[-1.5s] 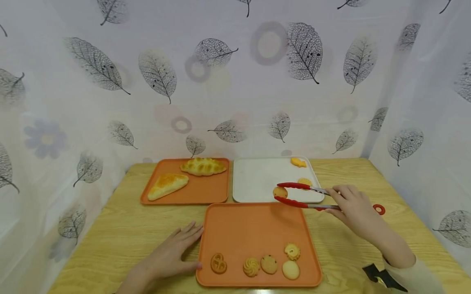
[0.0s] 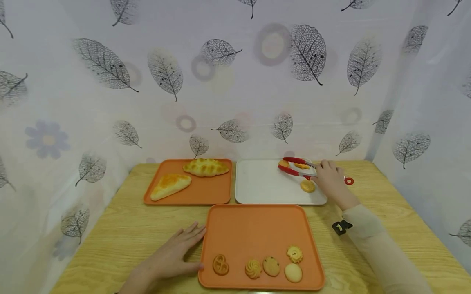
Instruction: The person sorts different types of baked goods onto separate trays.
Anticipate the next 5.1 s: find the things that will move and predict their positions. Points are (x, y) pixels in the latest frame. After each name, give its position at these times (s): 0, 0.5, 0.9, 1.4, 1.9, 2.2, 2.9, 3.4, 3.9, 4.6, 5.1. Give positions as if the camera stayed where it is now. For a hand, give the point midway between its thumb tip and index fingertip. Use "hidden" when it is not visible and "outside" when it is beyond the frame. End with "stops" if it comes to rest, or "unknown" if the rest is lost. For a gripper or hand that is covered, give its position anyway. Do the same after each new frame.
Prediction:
red and steel tongs: (311, 171) (309, 170) (313, 175) (323, 195) (332, 220) (337, 235) (346, 251) (344, 248) (340, 235) (335, 206) (327, 194)
scalloped ring cookie: (294, 254) (294, 254) (294, 254) (294, 254) (294, 254) (294, 254) (294, 254) (296, 251) (293, 235) (292, 200) (291, 188)
right hand: (314, 175) (313, 173) (317, 177) (327, 197) (335, 223) (341, 237) (350, 253) (347, 251) (344, 237) (336, 208) (328, 196)

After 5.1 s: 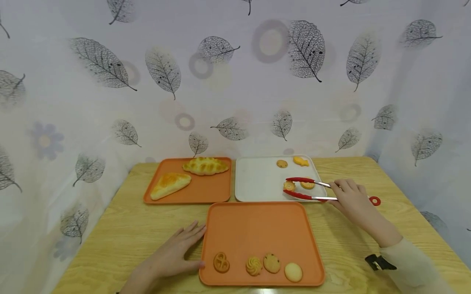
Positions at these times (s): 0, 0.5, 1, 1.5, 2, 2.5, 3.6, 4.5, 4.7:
red and steel tongs: (327, 192) (325, 190) (327, 191) (331, 206) (335, 228) (338, 246) (333, 246) (322, 207) (316, 202)
pale plain round cookie: (293, 272) (293, 272) (293, 272) (293, 272) (293, 272) (293, 272) (287, 256) (277, 201) (276, 193)
right hand: (328, 194) (327, 192) (331, 194) (331, 210) (339, 229) (342, 246) (337, 246) (324, 209) (319, 204)

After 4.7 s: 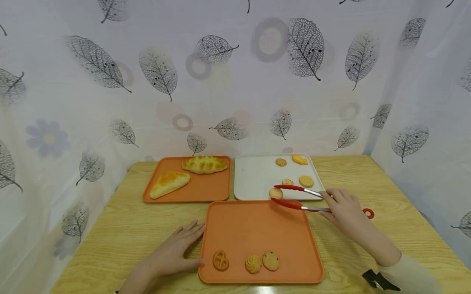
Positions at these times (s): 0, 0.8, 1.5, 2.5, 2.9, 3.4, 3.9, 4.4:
red and steel tongs: (316, 202) (300, 179) (292, 168) (296, 169) (304, 177) (308, 191) (307, 211) (308, 235)
pale plain round cookie: (276, 194) (268, 170) (266, 161) stops
right hand: (319, 203) (303, 183) (295, 172) (299, 173) (308, 179) (313, 192) (311, 212) (311, 235)

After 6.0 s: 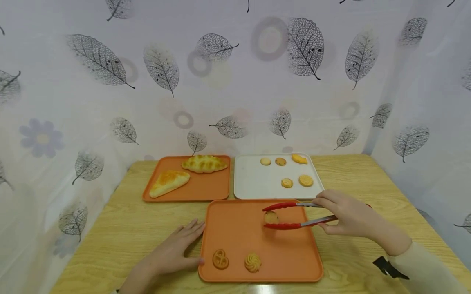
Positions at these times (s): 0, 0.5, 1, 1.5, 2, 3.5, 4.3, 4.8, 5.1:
red and steel tongs: (310, 214) (306, 194) (303, 184) (301, 182) (301, 184) (294, 244) (292, 246) (294, 227) (294, 210)
chocolate chip cookie: (272, 217) (270, 196) (270, 185) stops
swirl butter cookie: (252, 262) (252, 262) (252, 262) (252, 262) (252, 262) (252, 262) (254, 260) (255, 236) (256, 217)
right hand: (313, 214) (311, 193) (307, 184) (304, 182) (304, 185) (301, 245) (297, 247) (299, 227) (298, 211)

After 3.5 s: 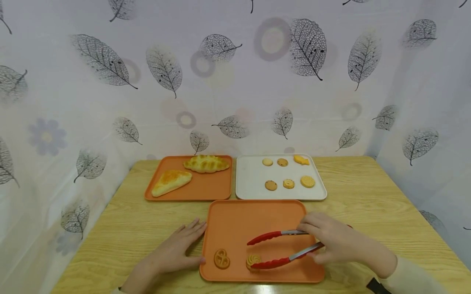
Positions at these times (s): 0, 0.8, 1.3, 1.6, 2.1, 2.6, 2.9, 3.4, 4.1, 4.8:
red and steel tongs: (296, 243) (295, 245) (296, 226) (296, 210) (293, 188) (288, 173) (285, 166) (281, 160) (280, 159) (278, 168)
swirl butter cookie: (254, 261) (256, 258) (258, 235) (259, 216) (257, 192) (256, 173) (255, 165) (253, 158) stops
right hand: (303, 244) (299, 246) (301, 227) (300, 211) (295, 189) (291, 174) (287, 167) (283, 161) (281, 162) (280, 169)

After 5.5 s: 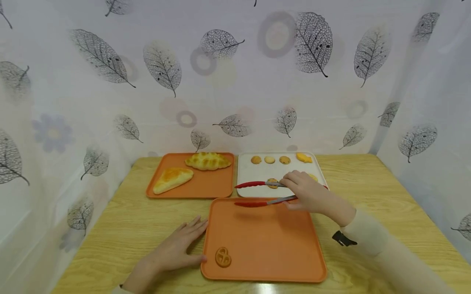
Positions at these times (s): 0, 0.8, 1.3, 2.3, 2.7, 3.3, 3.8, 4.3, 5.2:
red and steel tongs: (278, 193) (268, 229) (262, 241) (270, 228) (275, 211) (282, 187) (287, 182) (290, 181) (300, 186)
pretzel-shaped cookie: (223, 256) (223, 256) (223, 256) (231, 241) (237, 217) (245, 189) (253, 181) (256, 181) (258, 184)
right hand: (280, 193) (274, 228) (265, 241) (275, 228) (281, 211) (287, 190) (290, 184) (292, 184) (304, 189)

